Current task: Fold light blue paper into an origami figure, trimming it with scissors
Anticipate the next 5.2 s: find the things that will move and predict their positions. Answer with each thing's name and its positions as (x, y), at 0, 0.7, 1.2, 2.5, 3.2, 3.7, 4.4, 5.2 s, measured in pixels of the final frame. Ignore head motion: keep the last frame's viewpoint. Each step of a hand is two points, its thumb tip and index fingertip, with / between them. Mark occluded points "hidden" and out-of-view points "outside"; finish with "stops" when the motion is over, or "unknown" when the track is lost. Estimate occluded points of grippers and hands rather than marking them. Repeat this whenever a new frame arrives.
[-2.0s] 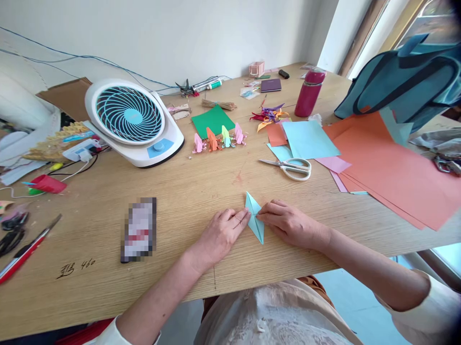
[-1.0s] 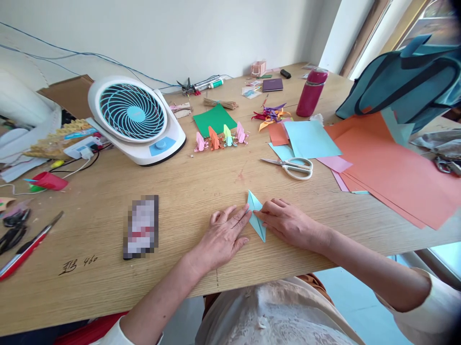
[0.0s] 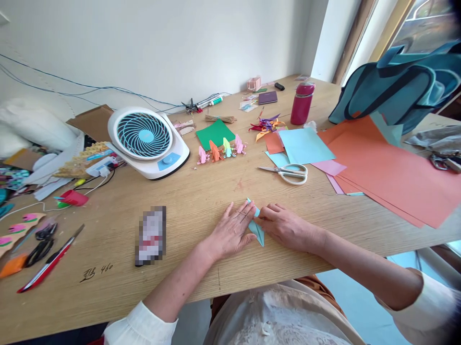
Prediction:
light blue origami figure: (256, 223) (255, 222) (254, 220) (258, 224) (257, 228) (258, 227) (254, 224) (238, 218)
white-handled scissors: (286, 172) (286, 172) (286, 172) (286, 172) (286, 172) (286, 172) (287, 173) (269, 197)
left hand: (258, 239)/(259, 209) (258, 227)/(256, 205) (249, 211)/(247, 209) (254, 203)/(257, 210) (254, 205)/(257, 212) (254, 203)/(258, 212) (248, 200)/(251, 201) (244, 202)/(249, 204)
right hand: (263, 229)/(257, 225) (262, 228)/(256, 225) (263, 227)/(255, 224) (259, 190)/(260, 195) (253, 197)/(257, 199) (259, 187)/(257, 189) (290, 176)/(293, 174) (271, 200)/(268, 195)

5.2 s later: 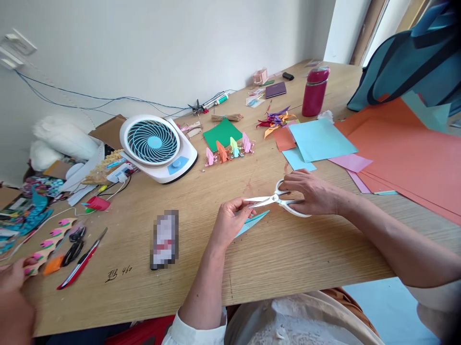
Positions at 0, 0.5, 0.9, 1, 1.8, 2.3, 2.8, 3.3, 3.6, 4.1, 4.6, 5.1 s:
light blue origami figure: (249, 223) (246, 219) (245, 219) (245, 220) (244, 219) (246, 220) (245, 220) (244, 225) (249, 220) (263, 218) stops
white-handled scissors: (282, 199) (282, 196) (283, 194) (283, 194) (283, 193) (282, 196) (283, 192) (281, 189) (276, 193) (270, 196) stops
left hand: (254, 205)/(259, 207) (247, 207)/(253, 208) (246, 206)/(252, 209) (246, 207)/(252, 209) (246, 206)/(251, 206) (246, 207)/(251, 210) (246, 206)/(252, 209) (245, 200)/(247, 199) (243, 197)/(243, 196) (246, 199)/(245, 195) stops
right hand: (284, 202)/(280, 197) (287, 198)/(284, 194) (289, 192)/(287, 190) (289, 191)/(287, 190) (289, 192)/(287, 190) (289, 193)/(286, 192) (290, 192)/(289, 191) (283, 193)/(286, 193) (277, 198)/(282, 198) (275, 200)/(278, 197) (275, 198)/(279, 195) (276, 196)/(280, 194)

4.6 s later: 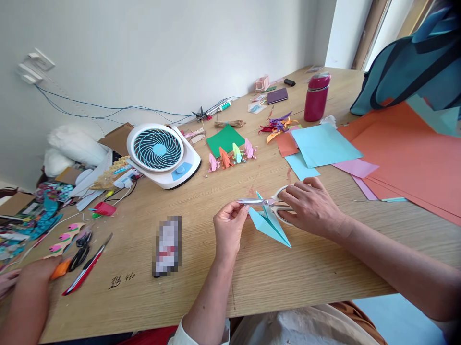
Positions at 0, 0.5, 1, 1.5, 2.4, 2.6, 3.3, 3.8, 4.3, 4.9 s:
light blue origami figure: (269, 224) (269, 223) (269, 228) (279, 243) (262, 222) (269, 226) (264, 221) (261, 225) stops
white-handled scissors: (273, 202) (274, 201) (276, 198) (276, 213) (258, 201) (259, 202) (278, 193) (272, 202) stops
left hand: (250, 206)/(248, 206) (250, 205)/(247, 203) (254, 207)/(253, 207) (263, 213)/(264, 213) (248, 203)/(246, 202) (251, 204)/(250, 203) (247, 204)/(247, 203) (244, 204)/(243, 204) stops
right hand: (279, 205)/(282, 202) (279, 203)/(283, 200) (276, 206)/(287, 210) (273, 218)/(279, 226) (276, 206)/(267, 204) (278, 200)/(273, 199) (282, 202)/(282, 195) (277, 208)/(282, 199) stops

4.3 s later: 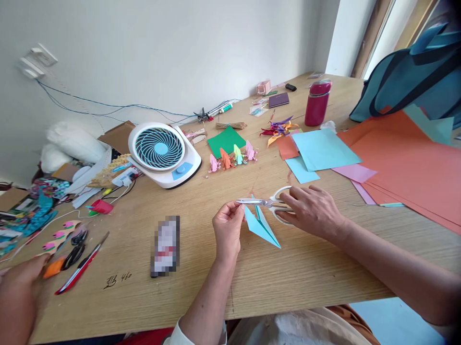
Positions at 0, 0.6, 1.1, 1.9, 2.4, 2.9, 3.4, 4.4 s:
light blue origami figure: (261, 225) (260, 225) (260, 224) (260, 223) (260, 228) (263, 228) (266, 236) (265, 234)
white-handled scissors: (272, 203) (271, 204) (272, 203) (278, 194) (310, 177) (315, 180) stops
left hand: (245, 205)/(243, 204) (244, 204)/(242, 203) (243, 204)/(241, 202) (244, 204)/(242, 203) (248, 207)/(249, 205) (249, 210)/(249, 206) (255, 216)/(260, 217) (275, 268)/(268, 229)
right hand: (277, 209)/(282, 200) (277, 209)/(281, 201) (277, 210)/(281, 202) (284, 199)/(288, 193) (316, 182)/(322, 180) (273, 219)/(267, 216) (271, 231)/(263, 226) (275, 242)/(273, 238)

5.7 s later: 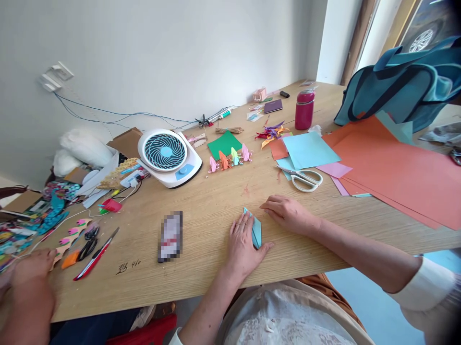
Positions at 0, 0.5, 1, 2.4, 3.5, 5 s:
light blue origami figure: (255, 230) (240, 220) (252, 223) stops
left hand: (271, 244)/(255, 216) (237, 227)/(245, 216) (249, 219)/(250, 212) (255, 222)/(256, 219) (251, 225)/(253, 225) (247, 232)/(255, 224)
right hand: (266, 211)/(262, 213) (268, 214)/(261, 216) (259, 220)/(252, 208) (263, 215)/(255, 214) (263, 219)/(261, 220) (268, 223)/(264, 226)

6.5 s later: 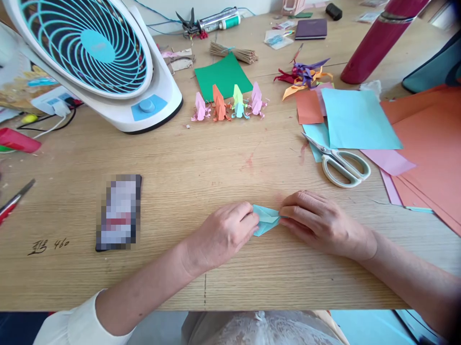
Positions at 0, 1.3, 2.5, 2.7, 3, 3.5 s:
right hand: (286, 218)/(281, 219) (273, 226)/(273, 228) (275, 222)/(278, 228) stops

